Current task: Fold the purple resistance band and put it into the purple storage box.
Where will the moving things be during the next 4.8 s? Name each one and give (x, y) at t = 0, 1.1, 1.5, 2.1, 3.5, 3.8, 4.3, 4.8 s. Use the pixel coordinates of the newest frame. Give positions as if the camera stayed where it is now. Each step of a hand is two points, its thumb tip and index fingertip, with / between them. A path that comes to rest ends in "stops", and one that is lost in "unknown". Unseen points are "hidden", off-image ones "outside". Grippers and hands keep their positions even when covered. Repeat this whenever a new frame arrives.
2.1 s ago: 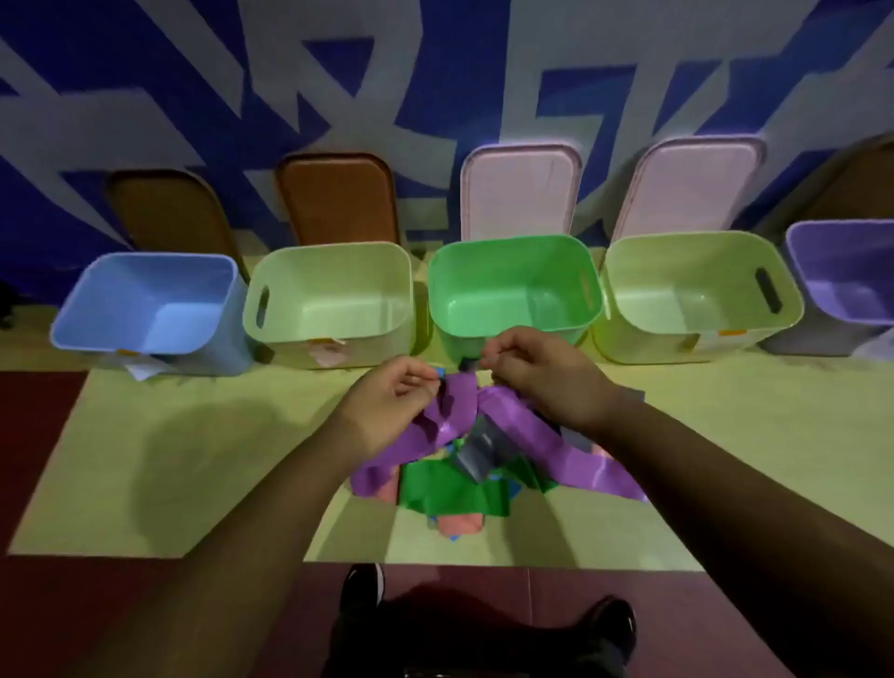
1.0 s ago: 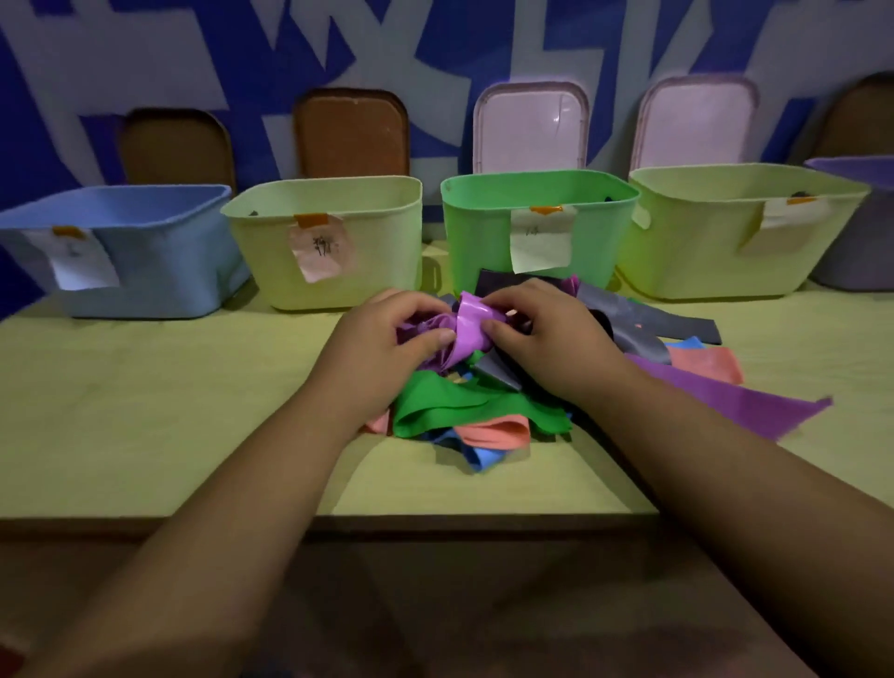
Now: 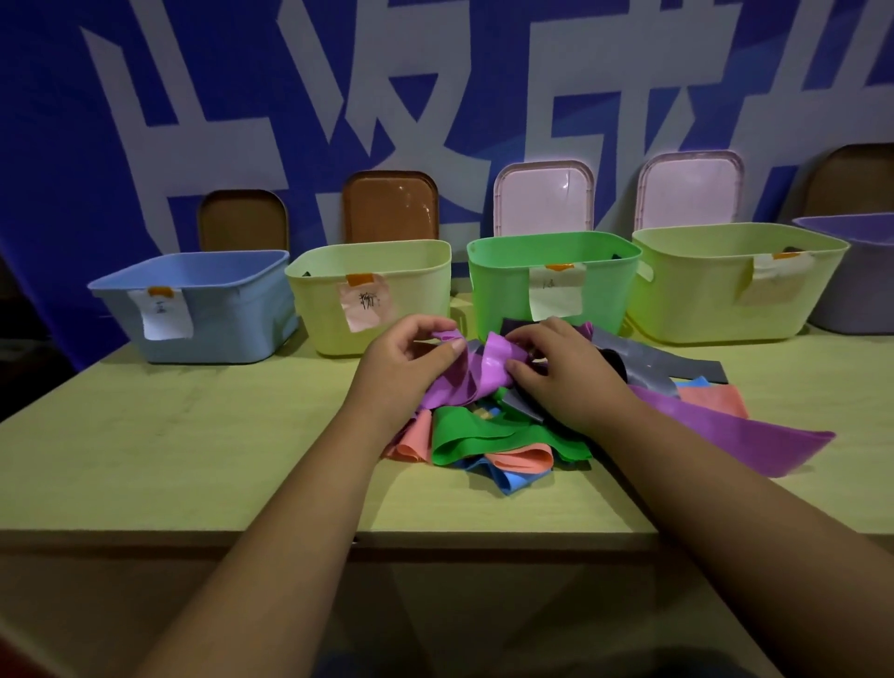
purple resistance bands: (475, 368) (463, 343) (455, 361) (488, 343) (550, 321) (629, 323) (613, 372) (631, 350)
left hand: (459, 342)/(456, 326) (469, 318)/(453, 278) (459, 312)/(459, 284) (453, 328)/(462, 314) (545, 269)/(549, 269) (554, 283)/(570, 283) (548, 367)/(538, 353) (581, 291)/(593, 265)
right hand: (508, 363)/(508, 338) (469, 285)/(460, 299) (465, 293)/(452, 302) (529, 290)/(502, 296) (577, 292)/(570, 254) (665, 285)/(653, 251) (650, 370)/(627, 343) (653, 336)/(642, 302)

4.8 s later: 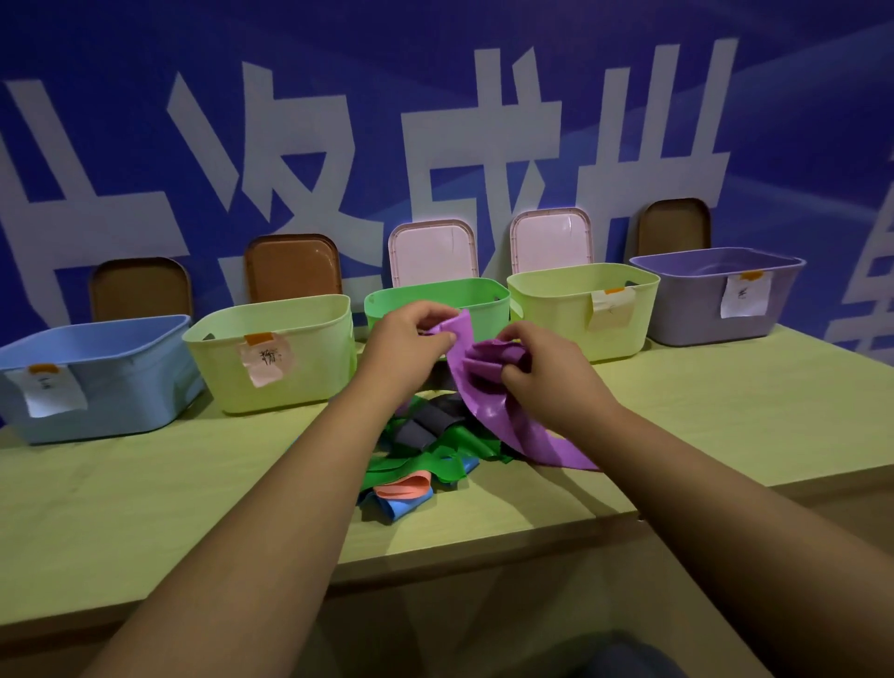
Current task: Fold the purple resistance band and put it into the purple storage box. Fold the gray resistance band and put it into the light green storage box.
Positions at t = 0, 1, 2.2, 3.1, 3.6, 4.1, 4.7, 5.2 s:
purple resistance bands: (486, 380) (683, 247) (771, 361) (772, 360) (750, 363) (784, 367) stops
gray resistance bands: (433, 417) (433, 417) (433, 417) (433, 417) (433, 417) (433, 417) (446, 402) (461, 378)
left hand: (448, 334)/(456, 312) (655, 233)/(661, 231) (717, 364)/(694, 353) (743, 366)/(751, 354) (686, 359)/(707, 360) (493, 362)/(509, 362) (438, 431)/(431, 399) (444, 378)/(446, 353)
right hand: (507, 366)/(497, 339) (681, 270)/(714, 219) (832, 341)/(817, 324) (804, 346)/(795, 346) (762, 352)/(758, 352) (569, 364)/(560, 363) (491, 391)/(481, 381) (500, 354)/(493, 356)

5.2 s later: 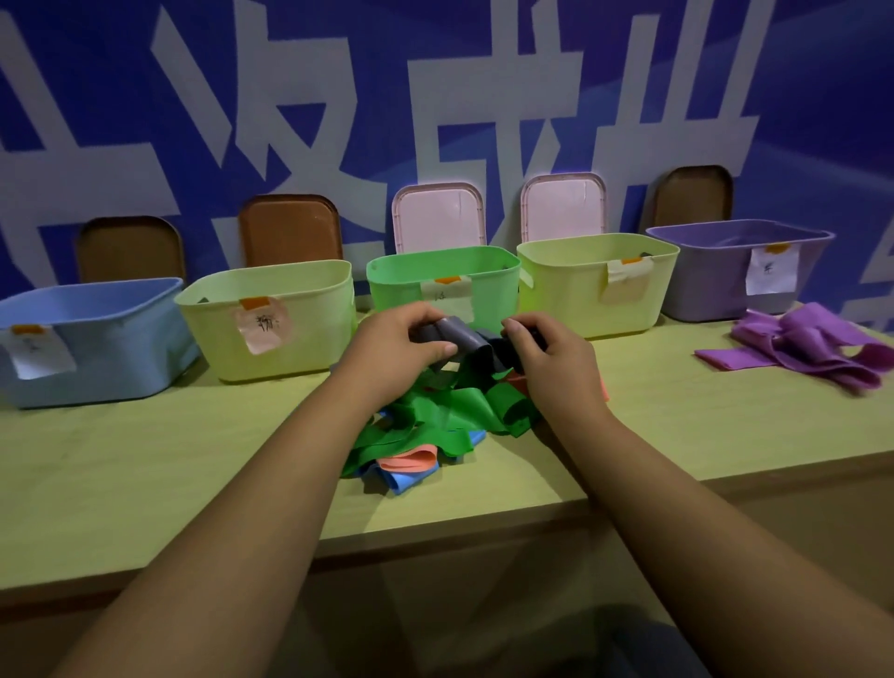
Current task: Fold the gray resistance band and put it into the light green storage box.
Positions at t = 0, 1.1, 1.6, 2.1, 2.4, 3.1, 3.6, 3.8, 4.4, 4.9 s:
gray resistance bands: (472, 347) (591, 329) (568, 342) (561, 287) (527, 274) (416, 362) (431, 342) (459, 315) (658, 258) (713, 296)
left hand: (452, 347)/(454, 322) (502, 335)/(523, 311) (512, 334)/(527, 326) (538, 270)/(553, 245) (480, 268)/(517, 233) (354, 389)/(351, 357) (358, 334)/(376, 309) (424, 299)/(427, 263) (589, 213)/(598, 222) (661, 284)/(659, 288)
right hand: (512, 324)/(503, 326) (625, 318)/(619, 294) (610, 335)/(599, 318) (566, 267)/(572, 249) (512, 269)/(537, 230) (451, 354)/(436, 326) (461, 330)/(457, 300) (485, 294)/(489, 262) (702, 253)/(713, 213) (747, 282)/(767, 259)

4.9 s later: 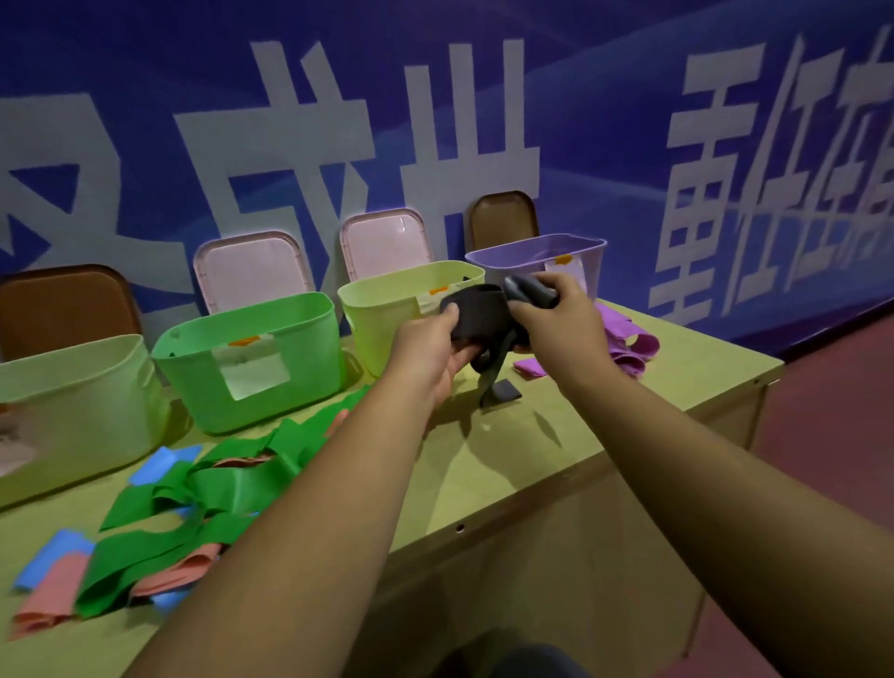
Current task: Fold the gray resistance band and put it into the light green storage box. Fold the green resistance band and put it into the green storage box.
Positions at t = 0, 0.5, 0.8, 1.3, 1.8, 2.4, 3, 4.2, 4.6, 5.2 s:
gray resistance bands: (492, 319) (477, 370) (483, 373) (490, 370) (504, 354) (496, 361) (518, 356) stops
green resistance bands: (217, 496) (217, 496) (217, 496) (217, 496) (217, 496) (217, 496) (217, 496) (91, 562) (51, 571) (201, 463)
left hand: (454, 312)/(457, 315) (447, 346)/(458, 339) (451, 337)/(449, 341) (465, 358)/(454, 353) (472, 372)/(453, 347) (461, 371)/(447, 349) (335, 396)/(339, 393) (143, 566)/(138, 532) (126, 534)/(112, 509) (198, 477)/(181, 410)
right hand: (515, 302)/(529, 278) (495, 334)/(490, 334) (507, 333)/(505, 323) (503, 361)/(498, 337) (551, 328)/(550, 304) (526, 347)/(527, 323) (429, 361)/(415, 358) (223, 480)/(220, 451) (141, 537)/(156, 470) (260, 392)/(243, 377)

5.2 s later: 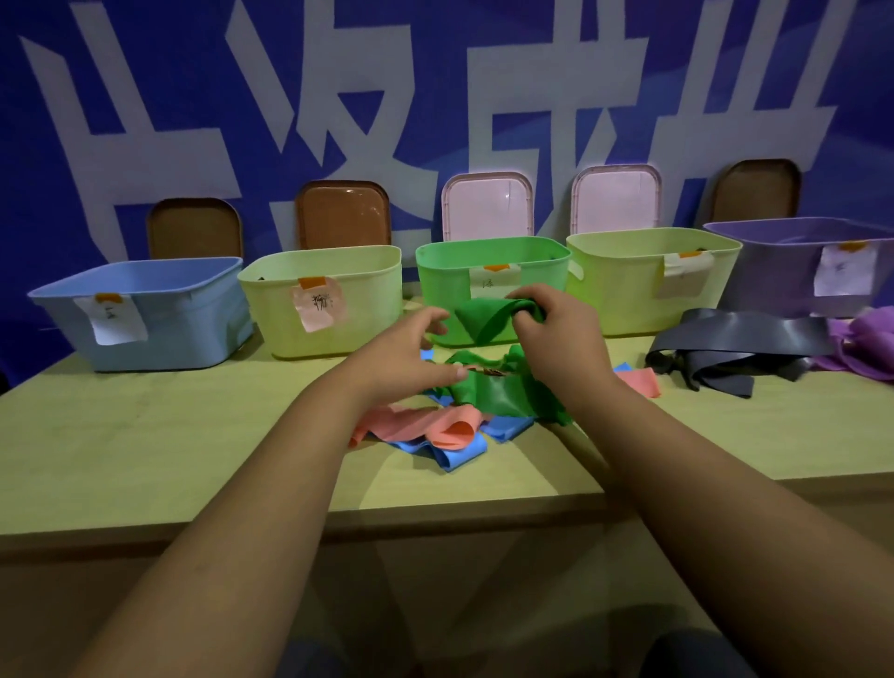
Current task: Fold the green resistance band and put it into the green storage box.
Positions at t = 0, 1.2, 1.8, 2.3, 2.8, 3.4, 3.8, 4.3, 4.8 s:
green resistance bands: (500, 356) (504, 343) (504, 346) (517, 349) (520, 358) (523, 365) (493, 369) stops
salmon pink resistance bands: (423, 425) (423, 425) (423, 425) (423, 425) (462, 411) (468, 381) (480, 337) (490, 316) (479, 280)
left hand: (465, 371)/(449, 313) (457, 328)/(465, 314) (490, 372)/(504, 352) (498, 361)/(503, 363) (494, 378)/(496, 365) (469, 325)/(476, 321) (459, 286)/(454, 283) (474, 296)/(474, 284) (440, 388)/(442, 398)
right hand: (524, 313)/(508, 296) (533, 319)/(534, 304) (535, 340)/(517, 337) (536, 343)/(517, 351) (522, 355)/(504, 340) (516, 334)/(514, 334) (556, 326)/(541, 306) (495, 317)/(500, 285) (491, 269)/(489, 257)

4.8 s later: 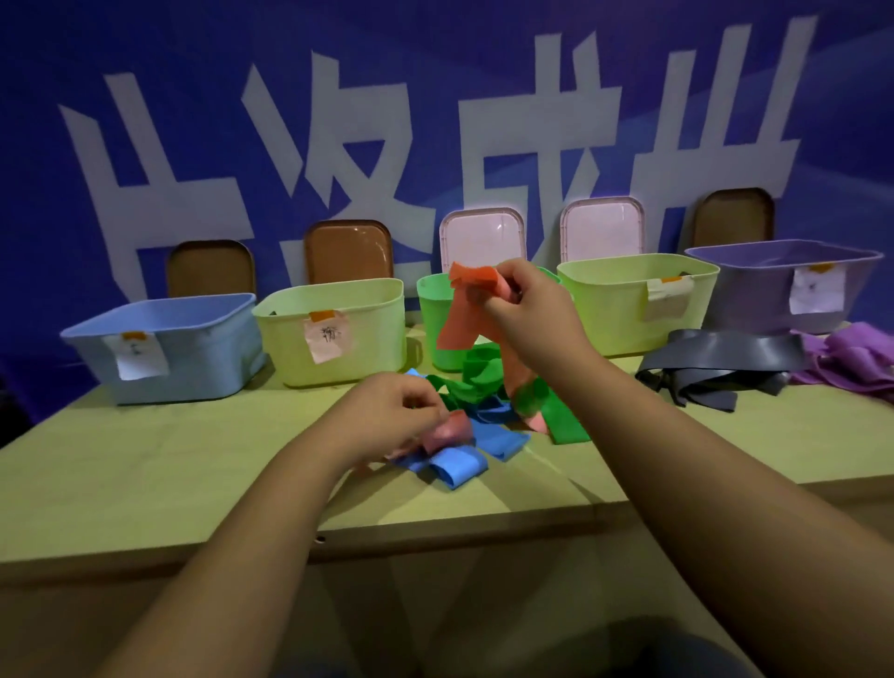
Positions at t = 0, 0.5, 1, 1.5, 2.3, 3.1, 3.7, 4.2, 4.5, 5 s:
green resistance bands: (496, 389) (496, 389) (496, 389) (496, 389) (496, 389) (476, 385) (529, 381) (521, 391) stops
salmon pink resistance bands: (475, 310) (418, 317) (308, 321) (321, 384) (339, 399) (324, 399) stops
left hand: (442, 410)/(444, 420) (374, 308)/(382, 312) (331, 332)/(304, 294) (292, 401)/(309, 373) (308, 397)/(321, 385) (439, 398)/(441, 379) (499, 378)/(498, 334) (478, 394)/(480, 365) (475, 466)/(481, 404) (459, 486)/(477, 399)
right hand: (486, 300)/(483, 290) (410, 270)/(419, 270) (287, 265)/(306, 277) (324, 366)/(336, 372) (390, 365)/(381, 343) (484, 405)/(494, 372) (550, 351)/(547, 346) (521, 371)/(513, 348) (512, 412)/(497, 381) (516, 407)/(496, 386)

